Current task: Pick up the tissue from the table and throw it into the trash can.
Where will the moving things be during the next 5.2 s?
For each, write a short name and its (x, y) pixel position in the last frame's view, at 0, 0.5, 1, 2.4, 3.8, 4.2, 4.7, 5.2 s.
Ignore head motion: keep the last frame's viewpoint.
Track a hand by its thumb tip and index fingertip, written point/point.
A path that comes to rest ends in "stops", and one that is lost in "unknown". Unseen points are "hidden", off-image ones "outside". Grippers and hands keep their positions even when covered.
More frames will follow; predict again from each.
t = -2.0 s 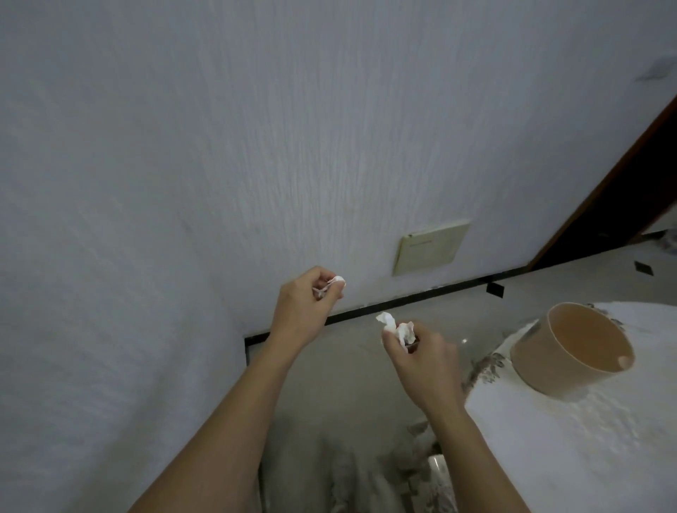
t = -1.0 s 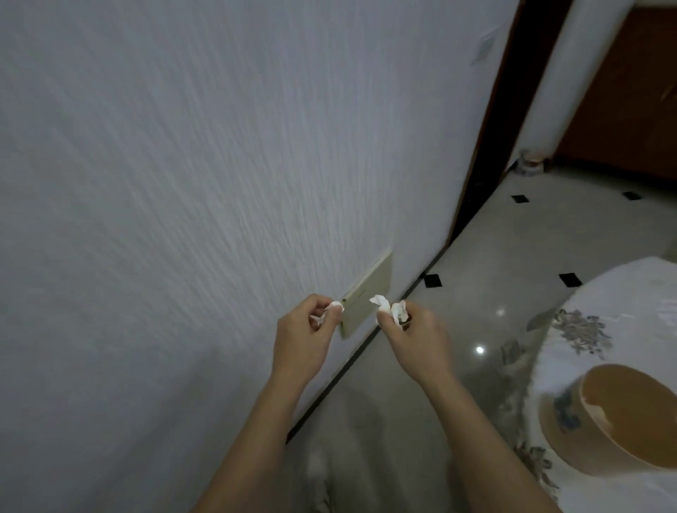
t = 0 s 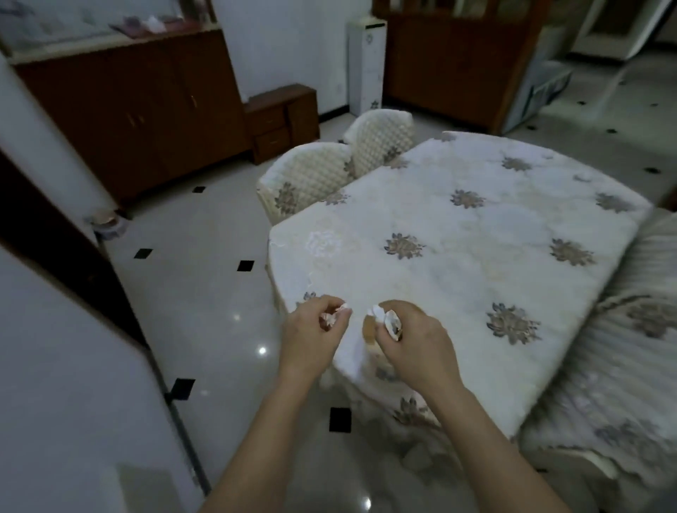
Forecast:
small crumpled white tissue: (333, 315) (381, 304) hidden hidden hidden hidden hidden hidden
crumpled stained white tissue: (387, 320) (418, 302) hidden hidden hidden hidden hidden hidden
left hand: (346, 311)/(344, 311) (389, 303)/(387, 299) (383, 307)/(380, 279) (173, 280)/(153, 267) (146, 143)/(141, 137) (183, 118)/(181, 113) (231, 92)/(233, 90) (272, 79)/(278, 76)
right hand: (379, 315)/(385, 327) (416, 307)/(422, 302) (402, 313)/(415, 293) (219, 263)/(216, 242) (176, 148)/(180, 139) (211, 123)/(216, 118) (253, 101)/(260, 96) (286, 88)/(294, 85)

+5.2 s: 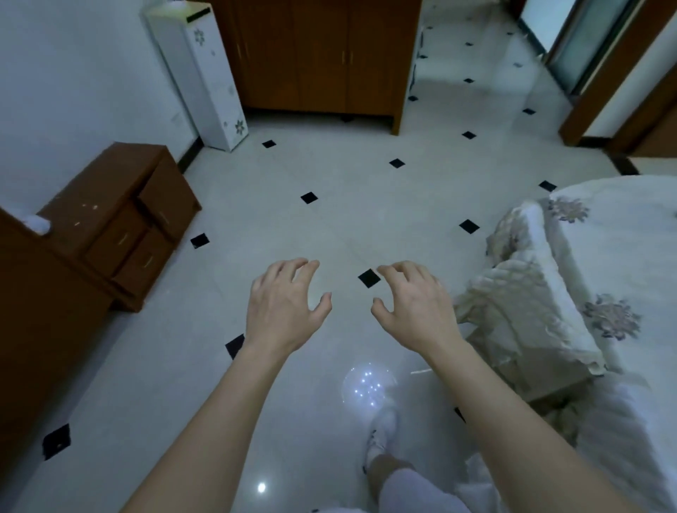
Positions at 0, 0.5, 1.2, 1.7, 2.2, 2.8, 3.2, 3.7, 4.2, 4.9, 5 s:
left hand: (324, 296)/(311, 269) (391, 172)/(382, 159) (467, 103)/(465, 96) (484, 63)/(486, 57) (537, 57)/(540, 52) (646, 49)/(654, 42) outside outside outside outside outside
right hand: (382, 304)/(386, 278) (422, 191)/(429, 179) (489, 121)/(499, 118) (499, 85)/(510, 82) (551, 78)/(562, 78) (659, 66)/(675, 65) outside outside outside outside outside

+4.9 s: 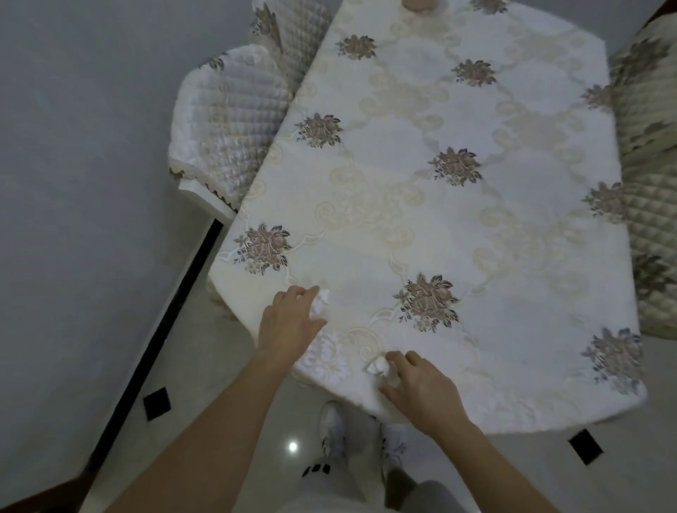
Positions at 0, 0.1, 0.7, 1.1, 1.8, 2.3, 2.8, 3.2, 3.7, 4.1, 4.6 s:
larger crumpled white tissue: (318, 303) (318, 303) (326, 316) (328, 320) (402, 254) (500, 266) outside outside outside outside outside
small white tissue wad: (378, 366) (378, 366) (395, 349) (399, 346) (465, 262) (601, 306) outside outside outside outside outside
left hand: (323, 321)/(314, 292) (318, 325)/(312, 298) (326, 331)/(325, 308) (329, 327)/(328, 315) (409, 263)/(407, 263) (508, 276)/(498, 280) outside outside outside outside outside
right hand: (379, 389)/(386, 366) (376, 386)/(385, 367) (380, 372)/(392, 340) (393, 351)/(394, 350) (458, 266)/(455, 266) (590, 304)/(584, 308) outside outside outside outside outside

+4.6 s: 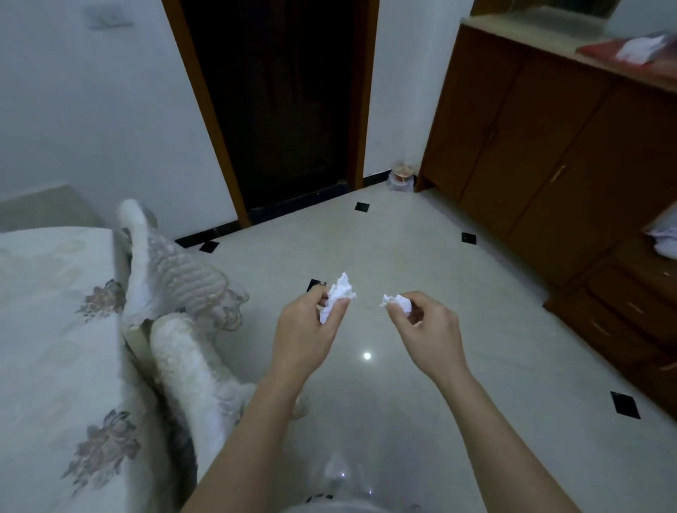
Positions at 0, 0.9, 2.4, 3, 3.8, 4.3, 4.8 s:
larger crumpled white tissue: (337, 295) (307, 149) (92, 108) outside outside outside outside
small white tissue wad: (398, 304) (343, 144) (120, 105) (21, 105) outside outside outside
left hand: (342, 300)/(335, 308) (312, 149)/(310, 157) (95, 105)/(96, 115) outside/(7, 113) outside outside outside
right hand: (390, 301)/(392, 315) (340, 143)/(344, 153) (116, 104)/(128, 111) (20, 105)/(33, 110) outside outside outside

